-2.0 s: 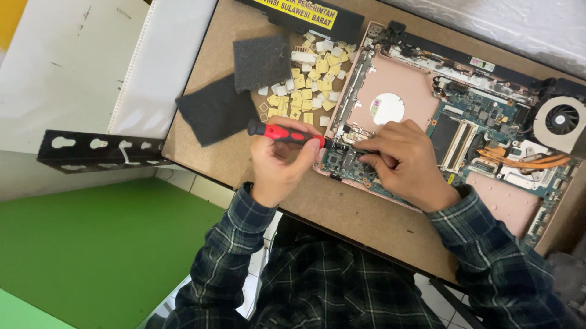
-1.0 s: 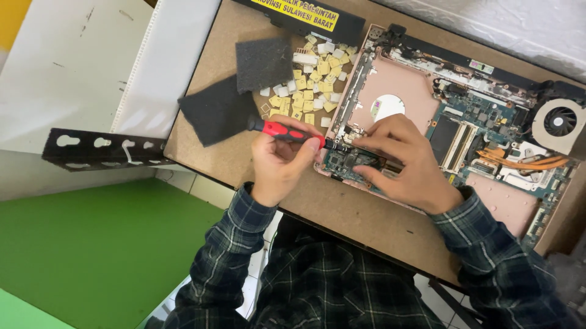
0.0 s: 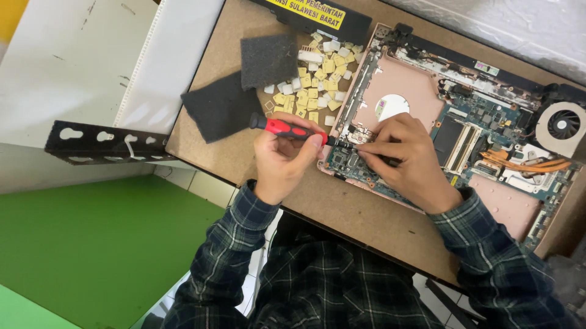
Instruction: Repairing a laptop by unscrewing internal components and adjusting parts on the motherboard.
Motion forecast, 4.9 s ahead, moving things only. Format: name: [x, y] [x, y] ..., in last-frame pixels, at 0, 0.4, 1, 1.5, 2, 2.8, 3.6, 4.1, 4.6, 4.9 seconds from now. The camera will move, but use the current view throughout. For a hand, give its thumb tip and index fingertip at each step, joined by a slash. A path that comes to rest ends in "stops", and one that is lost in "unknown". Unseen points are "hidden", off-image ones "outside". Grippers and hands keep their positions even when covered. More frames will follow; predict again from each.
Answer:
red and black screwdriver: [299, 133] [299, 132] [299, 132] [307, 139] [311, 142] [314, 151] [309, 145] [304, 141] [303, 129] [304, 129]
left hand: [321, 136]/[310, 127] [320, 135]/[309, 126] [322, 135]/[309, 126] [331, 141]/[316, 133] [333, 145]/[319, 137] [339, 150]/[324, 144] [332, 145]/[318, 138] [329, 142]/[315, 136] [321, 133]/[312, 125] [324, 133]/[313, 125]

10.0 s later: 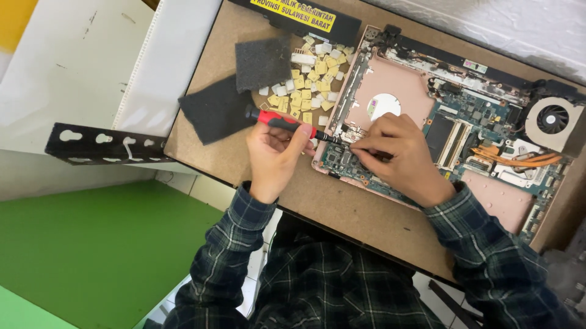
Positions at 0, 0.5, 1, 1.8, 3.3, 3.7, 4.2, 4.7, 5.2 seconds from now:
red and black screwdriver: [294, 126] [292, 126] [292, 126] [293, 127] [294, 143] [296, 146] [301, 149] stops
left hand: [307, 127]/[298, 122] [305, 127]/[297, 121] [305, 126]/[296, 120] [306, 127]/[297, 122] [314, 142]/[304, 137] [315, 143]/[305, 139] [322, 149]/[310, 144] stops

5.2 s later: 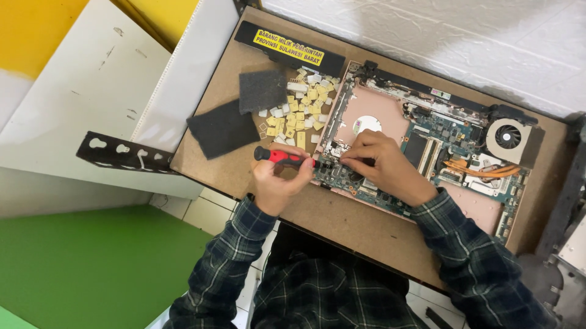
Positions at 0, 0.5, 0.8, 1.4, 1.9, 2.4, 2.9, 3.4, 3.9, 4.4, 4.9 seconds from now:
red and black screwdriver: [294, 160] [297, 166] [297, 164] [296, 164] [298, 161] [295, 161] [300, 163] [298, 160] [300, 165] [301, 165] [311, 168]
left hand: [311, 159]/[300, 156] [319, 163]/[306, 162] [317, 162]/[305, 161] [317, 161]/[305, 159] [318, 159]/[306, 157] [318, 158]/[305, 156] [321, 161]/[309, 159] [316, 159]/[305, 157] [321, 161]/[308, 159] [321, 160]/[309, 159] [327, 164]/[319, 166]

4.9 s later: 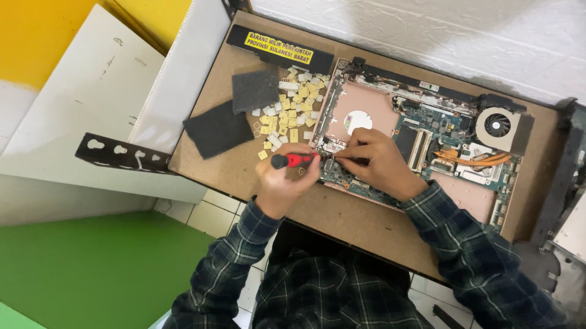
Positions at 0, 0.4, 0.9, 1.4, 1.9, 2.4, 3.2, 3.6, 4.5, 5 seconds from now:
red and black screwdriver: [301, 160] [325, 140] [343, 136] [344, 133] [341, 136] [345, 130] [339, 133] [339, 130] [338, 134] [337, 125]
left hand: [317, 156]/[309, 158] [332, 148]/[330, 144] [355, 155]/[345, 149] [346, 140]/[343, 125] [351, 143]/[348, 127] [349, 140]/[343, 128] [355, 147]/[356, 108] [347, 140]/[358, 109] [347, 141]/[353, 108] [340, 134]/[346, 121]
right hand: [339, 157]/[336, 156] [338, 162]/[338, 153] [327, 158]/[330, 145] [330, 150]/[326, 133] [325, 153]/[326, 140] [326, 153]/[330, 136] [322, 153]/[323, 140] [326, 147]/[322, 140] [326, 154]/[320, 145] [330, 150]/[326, 143]

